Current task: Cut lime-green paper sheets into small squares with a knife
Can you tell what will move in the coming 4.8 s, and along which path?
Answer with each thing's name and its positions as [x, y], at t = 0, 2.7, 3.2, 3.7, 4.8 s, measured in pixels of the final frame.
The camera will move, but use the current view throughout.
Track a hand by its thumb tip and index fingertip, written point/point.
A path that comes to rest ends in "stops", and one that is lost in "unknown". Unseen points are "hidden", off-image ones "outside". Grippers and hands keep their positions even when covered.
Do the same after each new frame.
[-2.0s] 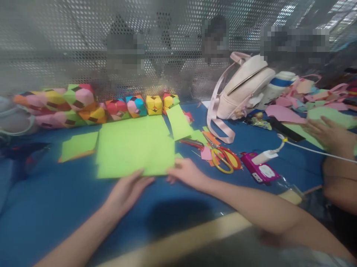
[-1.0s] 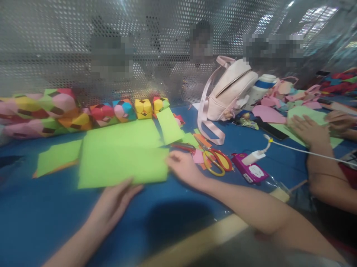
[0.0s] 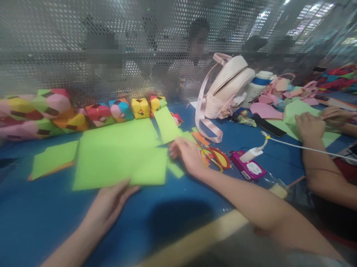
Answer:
lime-green paper sheet: [121, 168] [141, 182] [137, 171] [133, 175] [136, 181]
right hand: [172, 137]/[171, 148] [163, 163]/[177, 174] [163, 158]/[174, 167] [163, 159]/[168, 165] [177, 165]/[174, 163]

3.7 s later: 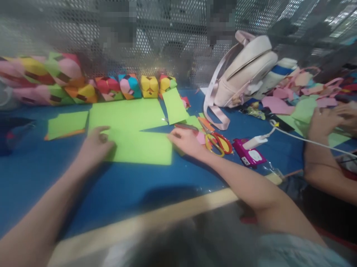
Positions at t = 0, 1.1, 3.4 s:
lime-green paper sheet: [138, 147] [140, 152] [145, 154]
left hand: [114, 143]/[110, 129] [116, 147]/[111, 132] [121, 150]/[120, 134]
right hand: [168, 135]/[171, 141] [179, 143]/[177, 143] [183, 144]/[175, 144]

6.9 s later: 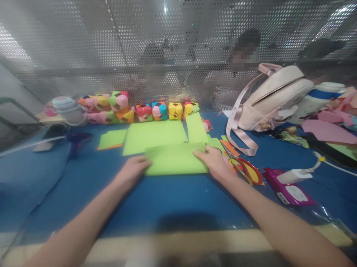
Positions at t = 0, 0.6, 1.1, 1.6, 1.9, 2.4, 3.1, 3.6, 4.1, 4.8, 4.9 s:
lime-green paper sheet: [176, 159] [170, 166] [171, 165] [170, 165] [170, 165] [171, 166] [175, 163] stops
red and black utility knife: [210, 149] [210, 149] [210, 149] [210, 149] [210, 149] [210, 149] [208, 148] [217, 158] [223, 167] [224, 181] [224, 181]
left hand: [153, 162]/[150, 166] [145, 170]/[146, 156] [158, 174]/[167, 173] [174, 174]/[164, 171] [161, 172]/[159, 170] [140, 172]/[146, 174] [172, 171]/[170, 159] [178, 177]/[172, 156] [178, 177]/[170, 157] [176, 176]/[170, 159] [173, 172]/[171, 158]
right hand: [192, 151]/[193, 151] [191, 159]/[190, 147] [188, 156]/[184, 154] [177, 176]/[179, 160] [181, 173]/[182, 159] [203, 167]/[201, 160] [210, 152]/[206, 149] [223, 161]/[216, 154] [231, 171]/[223, 166] [233, 186]/[223, 180] [234, 186]/[223, 180]

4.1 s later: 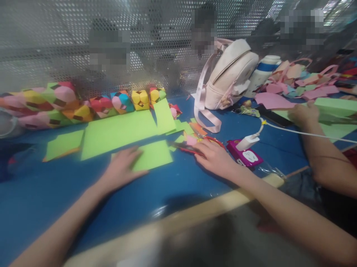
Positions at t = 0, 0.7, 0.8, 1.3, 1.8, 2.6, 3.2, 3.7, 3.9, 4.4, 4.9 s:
red and black utility knife: [191, 151] [192, 163] [192, 163] [192, 164] [193, 165] [194, 167] [194, 171] [194, 174] [193, 175] [191, 176] [191, 179]
left hand: [149, 171]/[141, 152] [147, 170]/[141, 154] [143, 167]/[142, 154] [138, 165]/[142, 156] stops
right hand: [198, 152]/[192, 150] [200, 166]/[191, 163] [200, 166]/[192, 163] [201, 167]/[190, 164] [204, 169]/[194, 166] [204, 171]/[194, 168] [203, 175]/[193, 171] [202, 178]/[193, 174] [201, 179]/[192, 175] [199, 181]/[191, 177] [199, 183]/[192, 178]

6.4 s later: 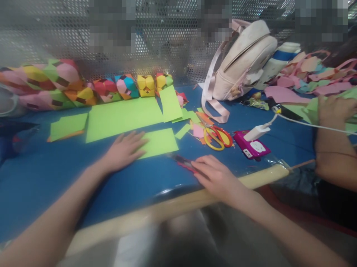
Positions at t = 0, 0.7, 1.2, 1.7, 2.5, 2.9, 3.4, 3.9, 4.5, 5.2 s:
red and black utility knife: [190, 166] [186, 167] [182, 169] [178, 170] [173, 172] [172, 172] [171, 172] [169, 174] [164, 175] [159, 176]
right hand: [198, 171]/[189, 167] [194, 173]/[185, 169] [189, 173]/[180, 170] [187, 176]/[178, 173] [181, 179]/[172, 174] [180, 179]/[170, 175] [179, 179]/[169, 174] [176, 180]/[165, 176] [171, 182]/[163, 178] [167, 183]/[158, 180]

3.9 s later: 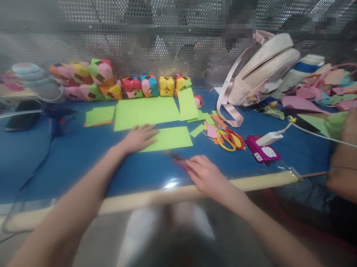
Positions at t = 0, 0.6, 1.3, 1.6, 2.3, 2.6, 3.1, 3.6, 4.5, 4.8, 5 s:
red and black utility knife: [183, 163] [179, 164] [174, 164] [173, 165] [168, 164] [168, 163] [166, 164] [164, 166] [156, 167] [179, 158] [206, 137]
right hand: [189, 169]/[180, 165] [185, 170]/[177, 167] [181, 171]/[173, 168] [179, 171]/[172, 168] [176, 171]/[168, 168] [176, 170]/[168, 168] [175, 171]/[167, 169] [171, 172]/[164, 171] [165, 174]/[156, 173] [186, 162]/[179, 158] [208, 141]/[204, 137]

